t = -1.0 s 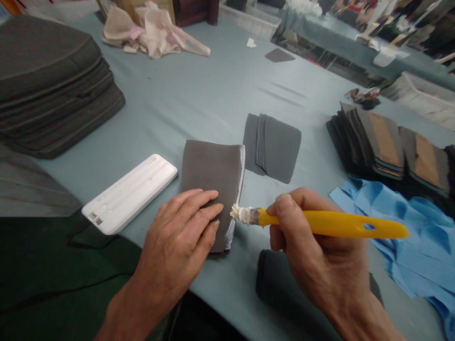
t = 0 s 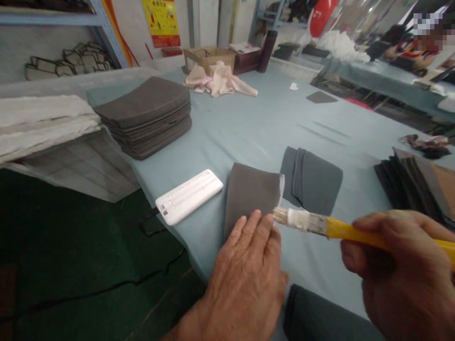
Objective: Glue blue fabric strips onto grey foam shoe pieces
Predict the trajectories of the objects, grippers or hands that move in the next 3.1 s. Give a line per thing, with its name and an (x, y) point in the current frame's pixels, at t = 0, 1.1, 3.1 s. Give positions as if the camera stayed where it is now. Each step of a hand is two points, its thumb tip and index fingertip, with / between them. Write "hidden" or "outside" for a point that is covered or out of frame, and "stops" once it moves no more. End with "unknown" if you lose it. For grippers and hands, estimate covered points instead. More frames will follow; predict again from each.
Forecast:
yellow-handled glue brush: (370, 237) (265, 169) (296, 225)
left hand: (286, 266)/(279, 230) (283, 264)/(271, 229) (274, 168)/(269, 202)
right hand: (372, 218)/(348, 234) (245, 158)/(248, 180) (270, 198)/(262, 229)

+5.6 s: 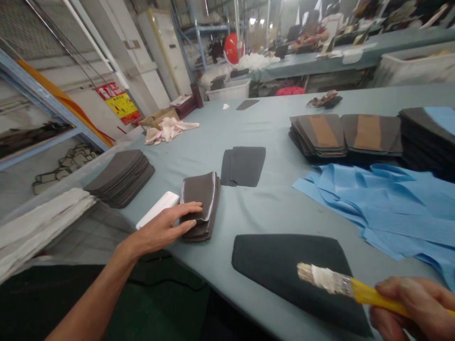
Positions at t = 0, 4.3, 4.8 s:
tapered grey foam piece: (198, 202) (310, 265) (305, 265)
left hand: (195, 223)/(203, 212) (247, 251)/(249, 252) (246, 254)/(248, 255)

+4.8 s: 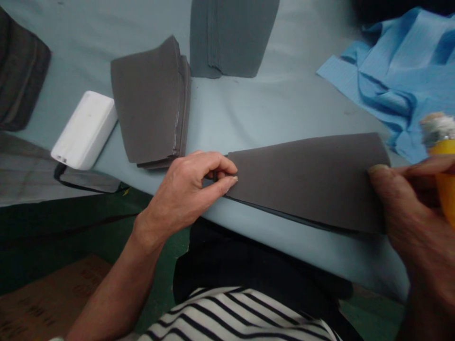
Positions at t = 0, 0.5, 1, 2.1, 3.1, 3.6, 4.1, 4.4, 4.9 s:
yellow-handled glue brush: hidden hidden (439, 171) (434, 172) (436, 167) (433, 165) (424, 163) (432, 169) (408, 172)
tapered grey foam piece: (311, 183) (309, 180) (290, 177) (293, 177) (294, 177) (294, 177) (290, 177) (291, 178) (286, 180)
left hand: (233, 178)/(234, 179) (232, 178)/(234, 180) (233, 173)/(231, 170) (234, 173)/(229, 169) (236, 175)/(231, 170) (235, 174)/(230, 170) (236, 176)/(230, 170) (236, 176)/(232, 171) (235, 177)/(233, 173)

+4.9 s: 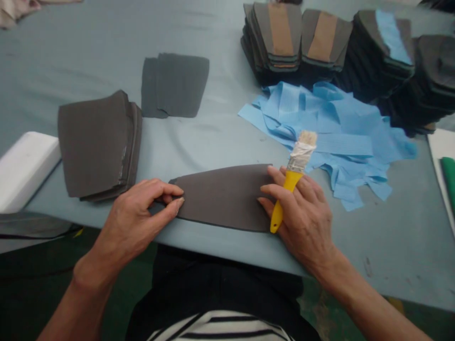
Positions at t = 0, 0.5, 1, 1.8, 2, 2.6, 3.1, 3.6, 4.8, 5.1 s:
yellow-handled glue brush: (291, 181) (283, 187) (283, 187) (257, 176) (249, 181) (252, 181) (259, 178) (257, 179) (235, 191) (228, 195)
left hand: (181, 200)/(182, 197) (201, 193)/(206, 183) (244, 204)/(238, 173) (243, 203)/(241, 174) (242, 204)/(243, 172) (230, 201)/(223, 171) (214, 197)/(210, 170) (216, 198)/(209, 170) (256, 205)/(242, 173) (249, 201)/(241, 174)
right hand: (263, 196)/(263, 191) (256, 199)/(260, 195) (255, 199)/(261, 195) (236, 186)/(233, 179) (227, 196)/(231, 180) (232, 198)/(235, 182) (235, 199)/(238, 183) (238, 196)/(237, 180) unknown

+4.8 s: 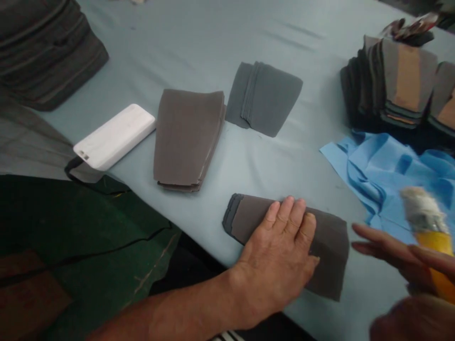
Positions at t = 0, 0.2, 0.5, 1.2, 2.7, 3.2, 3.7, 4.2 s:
yellow-handled glue brush: (336, 250) (337, 256) (320, 242) (322, 227) hidden hidden outside outside
left hand: (319, 255)/(311, 213) (318, 250)/(313, 215) (315, 248)/(313, 216) (313, 244)/(321, 214) (310, 249)/(318, 216) unknown

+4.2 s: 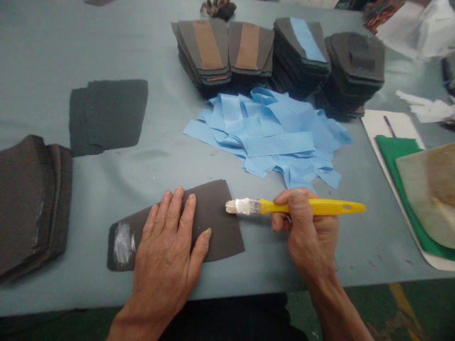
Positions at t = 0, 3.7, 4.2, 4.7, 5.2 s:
yellow-handled glue brush: (295, 207) (337, 63) outside hidden hidden
blue fabric strip: hidden (293, 90) (342, 46) outside (179, 174)
right hand: (292, 188)/(273, 206) (312, 78)/(313, 72) outside unknown

